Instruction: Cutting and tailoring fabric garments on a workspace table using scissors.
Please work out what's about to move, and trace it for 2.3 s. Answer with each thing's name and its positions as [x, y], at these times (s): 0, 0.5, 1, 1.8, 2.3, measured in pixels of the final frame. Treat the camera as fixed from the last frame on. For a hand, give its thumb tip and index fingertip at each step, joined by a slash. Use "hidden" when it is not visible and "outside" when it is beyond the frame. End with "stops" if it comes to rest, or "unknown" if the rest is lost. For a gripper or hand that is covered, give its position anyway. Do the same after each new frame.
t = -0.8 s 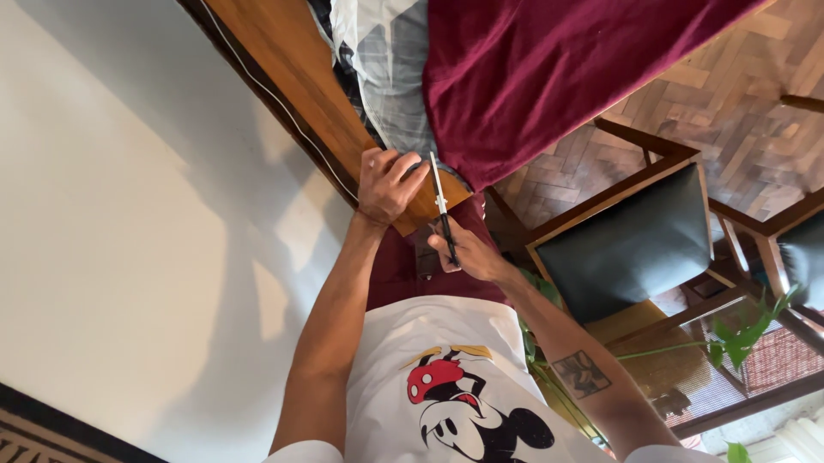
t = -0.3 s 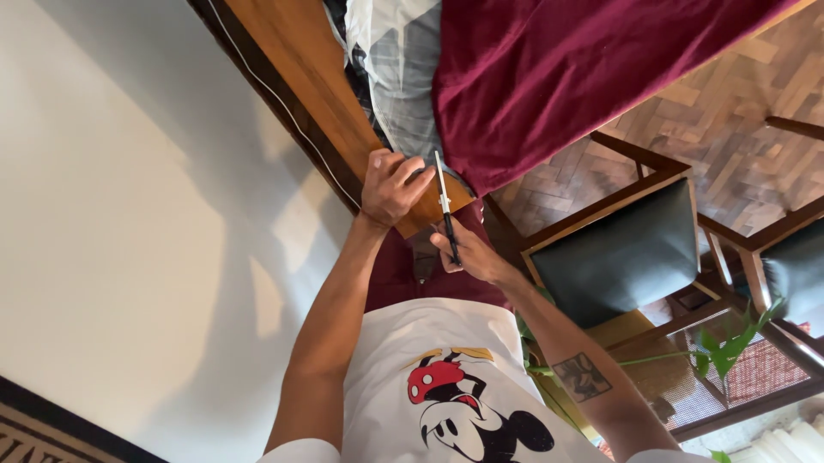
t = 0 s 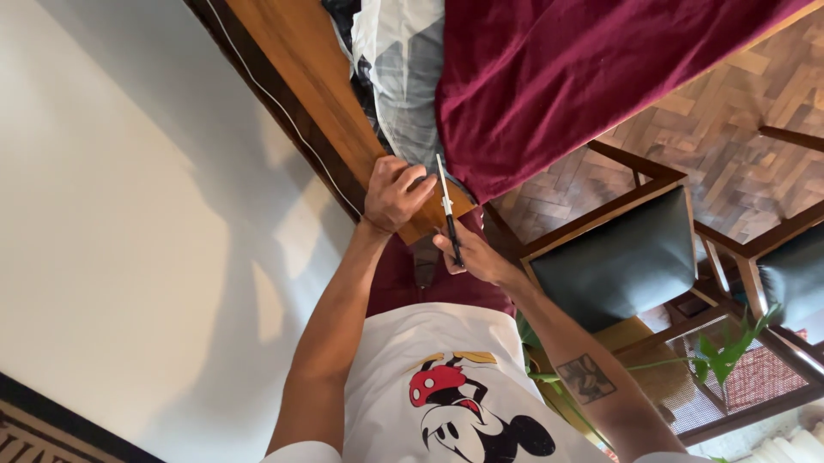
black-handled scissors: [448, 210] [445, 201] [442, 192] stops
left hand: [431, 185]/[432, 177] [430, 186]/[429, 181] [430, 189]/[425, 184] [417, 186]/[413, 180] [423, 187]/[411, 105]
right hand: [437, 237]/[443, 242] [434, 226]/[445, 235] [433, 218]/[446, 231] [431, 211]/[443, 222] [434, 213]/[448, 223]

